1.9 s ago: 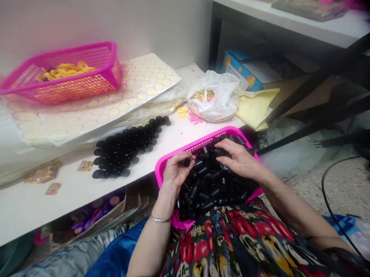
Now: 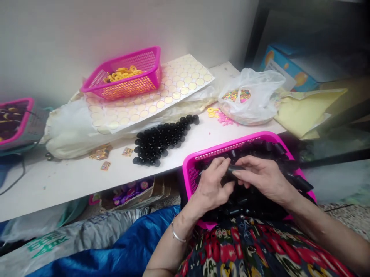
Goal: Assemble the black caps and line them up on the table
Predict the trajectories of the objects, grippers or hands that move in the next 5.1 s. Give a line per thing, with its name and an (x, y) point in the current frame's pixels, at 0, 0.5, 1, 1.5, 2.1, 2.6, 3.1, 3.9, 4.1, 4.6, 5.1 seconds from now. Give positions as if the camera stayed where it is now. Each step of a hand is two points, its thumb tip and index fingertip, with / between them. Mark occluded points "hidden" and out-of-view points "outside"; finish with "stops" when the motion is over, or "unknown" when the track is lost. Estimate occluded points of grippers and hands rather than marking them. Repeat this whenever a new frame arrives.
black plastic cap: (232, 170) (151, 171) (150, 163) (154, 164) (154, 164) (154, 164) (154, 164) (154, 164) hidden hidden hidden
black plastic cap: hidden hidden hidden (206, 168) (216, 163) (226, 167) (224, 167) (141, 171) (142, 169) (148, 165) (148, 165)
left hand: (236, 183)/(236, 161) (159, 166)/(153, 163) (159, 162)/(152, 163) (203, 160)/(207, 157) (220, 161)/(210, 154) (229, 175)/(225, 162) (229, 175)/(223, 152) (146, 168)/(138, 169) (150, 165)/(145, 164) (201, 174)/(203, 170) (209, 177)/(211, 174)
right hand: (233, 173)/(232, 169) (243, 161)/(242, 159) (243, 172)/(237, 173) (235, 177)/(229, 166) (229, 175)/(228, 160) (231, 173)/(226, 163) (228, 171)/(220, 160) (241, 164)/(235, 163) (233, 173)/(224, 172) (230, 172)/(219, 167) (239, 173)/(233, 162)

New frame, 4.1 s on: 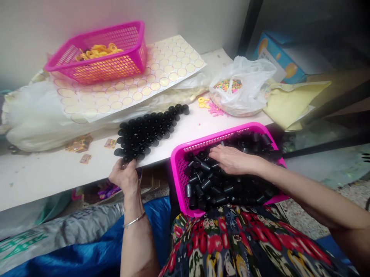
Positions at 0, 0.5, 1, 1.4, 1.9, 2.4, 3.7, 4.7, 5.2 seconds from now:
black plastic cap: hidden hidden (222, 157) (216, 160) (220, 157) (238, 155) (251, 157) (248, 159) (253, 160)
left hand: (136, 158)/(130, 157) (189, 165)/(191, 162) (197, 169)/(199, 166) (195, 164)/(192, 157) (186, 155)/(192, 155) (207, 172)/(213, 173) (205, 168)/(204, 160) (220, 178)/(228, 176) (218, 178)/(229, 176)
right hand: (221, 164)/(213, 163) (217, 163)/(207, 158) (226, 164)/(221, 153) (219, 165)/(216, 154) (223, 161)/(219, 150) (236, 161)/(234, 147) (247, 165)/(243, 149) (244, 167)/(242, 153) (248, 169)/(244, 154)

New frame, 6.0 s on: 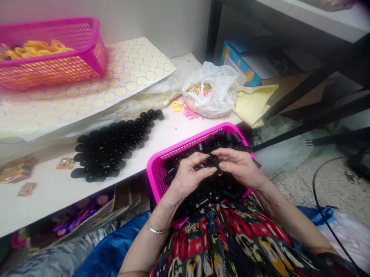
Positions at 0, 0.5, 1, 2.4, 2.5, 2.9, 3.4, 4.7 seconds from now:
black plastic cap: (212, 162) (207, 163) (173, 162) (133, 158) (133, 158) (133, 158) (133, 158) hidden
black plastic cap: hidden hidden hidden (165, 173) (168, 173) (171, 172) (186, 167) (144, 151)
left hand: (216, 170)/(216, 159) (220, 175)/(215, 158) (189, 165)/(182, 155) (165, 166)/(164, 157) (170, 166)/(167, 157) (169, 162)/(171, 162) (180, 160)/(178, 160) (148, 154)/(148, 145)
right hand: (219, 166)/(213, 153) (214, 166)/(210, 159) (215, 159)/(212, 151) (205, 176)/(202, 177) (201, 184)/(197, 183) (195, 179)/(190, 177) (193, 173)/(191, 162) (193, 195)/(188, 195)

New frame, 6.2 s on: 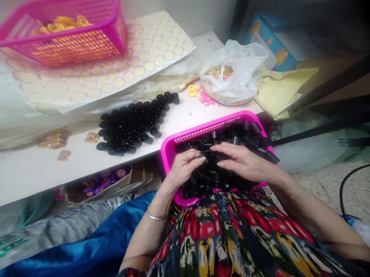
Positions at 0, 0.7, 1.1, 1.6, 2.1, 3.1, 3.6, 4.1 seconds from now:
black plastic cap: (208, 156) (205, 150) (174, 157) (140, 144) (132, 150) (132, 150) (132, 150) hidden
left hand: (205, 159)/(206, 160) (208, 156)/(207, 143) (184, 156)/(173, 144) (150, 143)/(137, 140) (191, 199)/(203, 189) (210, 193)/(208, 185) (215, 186)/(213, 181) (199, 169)/(198, 155)
right hand: (221, 164)/(209, 150) (210, 162)/(204, 146) (207, 164)/(201, 149) (222, 178)/(216, 183) (215, 170)/(204, 162) (218, 167)/(211, 157) (216, 165)/(210, 156) (218, 161)/(214, 150)

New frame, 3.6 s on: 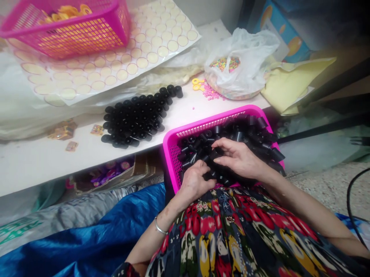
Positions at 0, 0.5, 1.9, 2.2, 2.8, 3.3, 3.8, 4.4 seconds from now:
black plastic cap: (217, 153) (220, 149) (224, 139) (220, 135) (219, 139) (217, 142) (212, 145) (149, 140)
left hand: (216, 181)/(214, 176) (201, 163)/(199, 149) (212, 159)/(211, 153) (219, 148)/(210, 139) (214, 150)/(217, 143) (210, 152)/(215, 144) (214, 154)/(218, 146) (160, 138)/(150, 134)
right hand: (217, 159)/(212, 150) (220, 156)/(216, 144) (224, 145)/(223, 135) (220, 138)/(223, 132) (224, 144)/(221, 131) (224, 147)/(219, 134) (219, 151)/(210, 138) (221, 148)/(216, 136)

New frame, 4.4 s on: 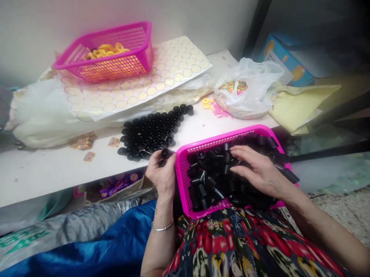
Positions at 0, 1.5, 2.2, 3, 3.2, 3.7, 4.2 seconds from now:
black plastic cap: hidden (189, 166) (213, 162) (212, 164) (206, 170) hidden hidden
left hand: (175, 153)/(165, 150) (197, 170)/(189, 157) (205, 164)/(201, 160) (211, 170)/(209, 160) (216, 182)/(206, 160) unknown
right hand: (234, 167)/(230, 155) (210, 171)/(209, 171) (219, 166)/(221, 154) (213, 170)/(217, 162) (210, 168)/(214, 166) (234, 155)/(235, 155) (228, 176)/(218, 175)

